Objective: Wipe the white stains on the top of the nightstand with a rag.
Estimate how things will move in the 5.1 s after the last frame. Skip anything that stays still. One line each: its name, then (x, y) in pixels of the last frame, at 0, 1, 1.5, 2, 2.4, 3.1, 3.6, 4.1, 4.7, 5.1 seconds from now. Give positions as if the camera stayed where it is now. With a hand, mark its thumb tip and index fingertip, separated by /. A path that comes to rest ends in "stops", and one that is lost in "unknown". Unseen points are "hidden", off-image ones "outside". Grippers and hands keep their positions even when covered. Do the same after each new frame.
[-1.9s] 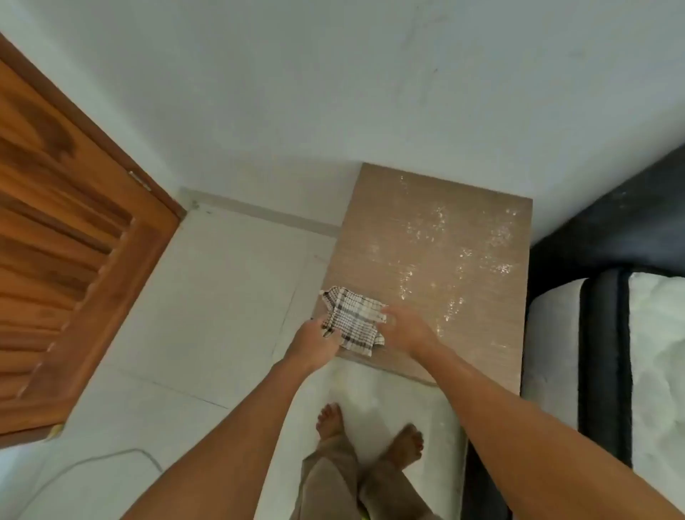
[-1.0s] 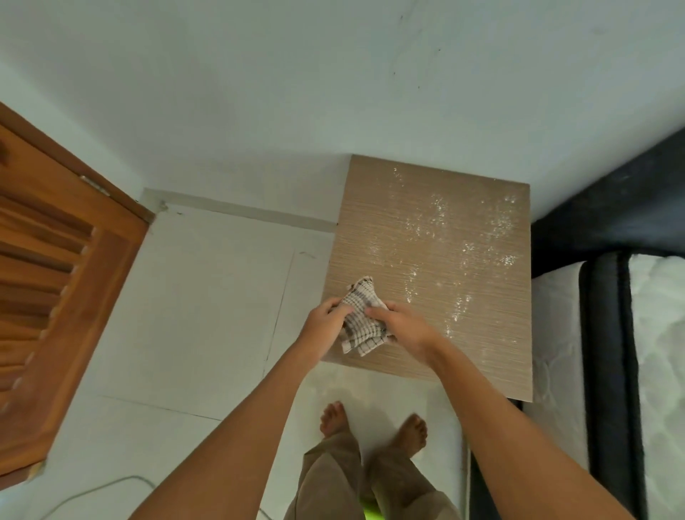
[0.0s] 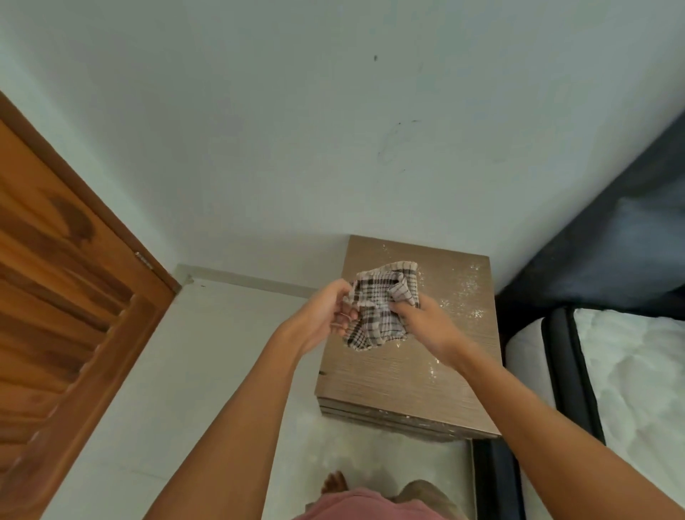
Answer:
checkered rag: (380, 305) (391, 306) (389, 322) (390, 342) (393, 325) (393, 344) (425, 290) (392, 235) (382, 248) (373, 301)
left hand: (353, 294)/(363, 307) (367, 310)/(374, 309) (377, 327)/(376, 312) (377, 337)/(381, 323) (387, 329)/(383, 319) (387, 335)/(390, 320) (382, 281)/(377, 278) (349, 289)/(338, 283) (338, 290)/(339, 293) (338, 290)/(337, 293)
right hand: (391, 301)/(381, 297) (392, 303)/(377, 306) (378, 316)/(381, 297) (392, 338)/(387, 324) (400, 320)/(388, 306) (390, 345)/(395, 328) (423, 288)/(423, 285) (401, 238)/(394, 235) (381, 257)/(378, 243) (376, 311)/(368, 296)

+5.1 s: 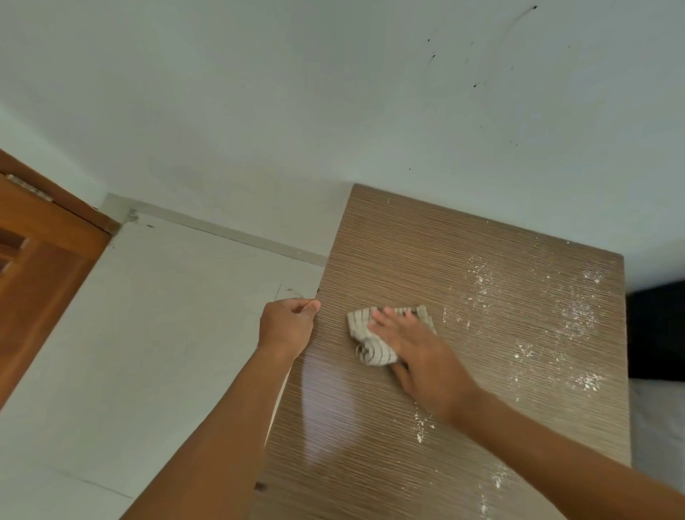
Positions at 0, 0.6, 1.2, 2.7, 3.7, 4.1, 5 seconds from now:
checkered rag: (381, 333) (402, 242) (350, 245) (477, 235) (463, 222) (413, 240) (576, 288)
left hand: (314, 300)/(314, 301) (315, 301)/(315, 301) (307, 304)/(316, 309) (396, 338)/(376, 273) (397, 340)/(378, 274) (367, 312)/(366, 271) (440, 329)/(415, 271)
right hand: (385, 358)/(371, 321) (410, 238)/(388, 232) (352, 261)/(343, 235) (477, 250)/(477, 223) (475, 229)/(464, 207) (419, 250)/(408, 231) (586, 303)/(568, 284)

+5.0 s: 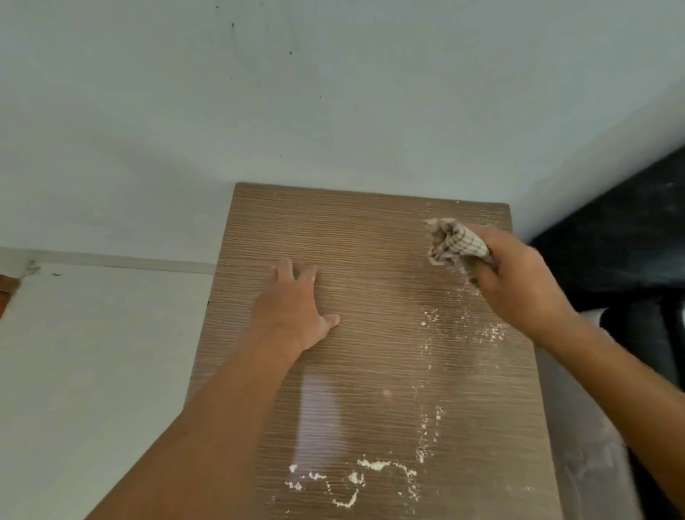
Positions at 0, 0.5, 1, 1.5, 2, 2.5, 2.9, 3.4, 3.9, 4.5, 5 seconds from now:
checkered rag: (454, 242) (431, 215) (402, 403) (503, 295) (464, 218) (459, 327) (462, 472) (510, 205) (419, 219) (375, 464) (466, 368)
left hand: (343, 313)/(311, 260) (372, 310)/(353, 250) (374, 303)/(351, 248) (402, 316)/(360, 249) (403, 311)/(369, 241) (406, 311)/(370, 241) (404, 310)/(370, 242) (405, 310)/(369, 241) (365, 296)/(359, 246) (362, 367)/(342, 294) (359, 409)/(346, 334)
right hand: (465, 255)/(445, 240) (433, 225)/(424, 204) (413, 433)/(390, 390) (514, 314)/(500, 280) (471, 228)/(458, 204) (460, 348)/(449, 311) (486, 456)/(457, 444) (520, 216)/(511, 212) (423, 231)/(425, 201) (388, 497)/(359, 451) (469, 388)/(465, 348)

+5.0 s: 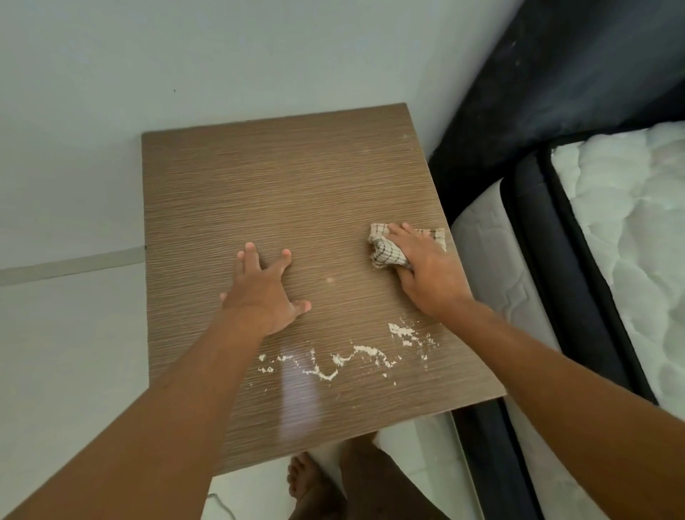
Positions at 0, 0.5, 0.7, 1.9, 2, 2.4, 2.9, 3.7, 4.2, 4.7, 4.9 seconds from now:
checkered rag: (393, 246) (358, 348) (451, 298) (317, 287) (286, 268) (224, 297) (244, 393) (283, 352) (251, 329) (330, 508) (326, 496)
left hand: (310, 301)/(285, 246) (309, 319)/(288, 261) (310, 319)/(289, 262) (206, 297)/(202, 271) (176, 321)/(160, 291) (138, 379)/(163, 363) (142, 409)/(149, 380) (240, 384)/(186, 346) (236, 382)/(189, 342) stops
right hand: (399, 261)/(389, 230) (368, 367)/(362, 324) (460, 316)/(460, 282) (325, 302)/(316, 278) (300, 278)/(283, 251) (237, 309)/(212, 284) (265, 390)/(231, 375) (306, 350)/(267, 338) (272, 341)/(238, 328) outside/(303, 511) (348, 502)/(305, 478)

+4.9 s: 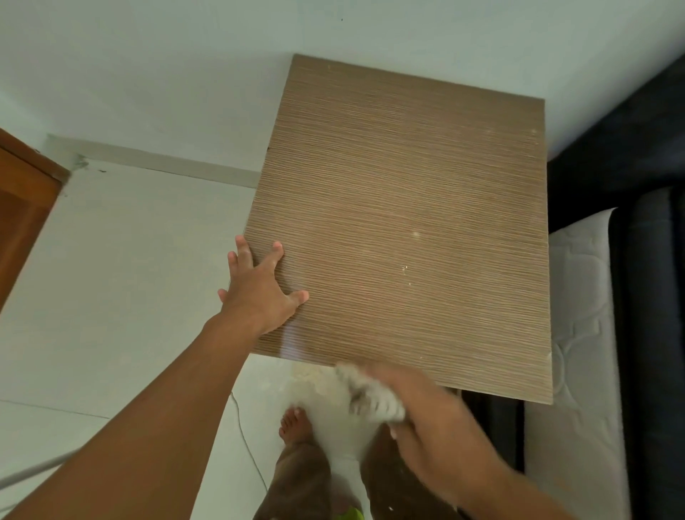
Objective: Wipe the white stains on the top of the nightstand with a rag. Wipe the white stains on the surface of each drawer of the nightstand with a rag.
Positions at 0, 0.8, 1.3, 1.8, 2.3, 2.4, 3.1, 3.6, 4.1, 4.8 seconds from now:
checkered rag: (371, 396) (386, 327) (477, 339) (257, 335) (303, 182) (305, 176) (246, 334) (337, 168) (345, 188) (438, 482)
left hand: (307, 291)/(275, 238) (307, 292)/(276, 240) (309, 291)/(276, 241) (234, 258)/(245, 259) (218, 257)/(235, 260) (213, 253)/(234, 259) (245, 265)/(245, 257) (262, 232)/(258, 229) (271, 216)/(254, 225) (225, 351)/(233, 330)
right hand: (388, 410)/(359, 372) (396, 339)/(383, 314) (475, 358)/(480, 333) (253, 368)/(250, 318) (311, 198)/(302, 173) (315, 186)/(306, 167) (251, 338)/(228, 315) (333, 151)/(316, 156) (344, 186)/(336, 179) (438, 481)/(425, 473)

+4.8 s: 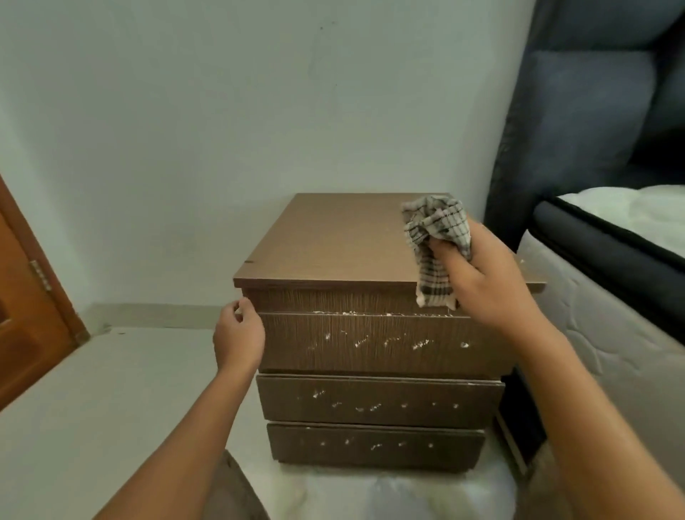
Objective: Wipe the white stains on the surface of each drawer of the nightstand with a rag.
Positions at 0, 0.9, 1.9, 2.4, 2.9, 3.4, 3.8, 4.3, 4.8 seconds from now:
checkered rag: (436, 241) (491, 321) (245, 313) (176, 312) (235, 317) (418, 314) (373, 305) (241, 305) (266, 355)
left hand: (240, 297)/(246, 305) (255, 313)/(244, 323) (238, 355)/(248, 339) (240, 366)/(251, 363) (240, 364)/(250, 342) (250, 354)/(245, 333) (250, 354)/(245, 332) (249, 355)/(250, 334) (262, 351)/(272, 343)
right hand: (434, 237)/(418, 226) (499, 325)/(487, 317) (253, 318)/(255, 312) (190, 315)/(173, 306) (242, 321)/(227, 310) (428, 327)/(426, 296) (388, 311)/(385, 292) (259, 303)/(252, 290) (267, 352)/(267, 335)

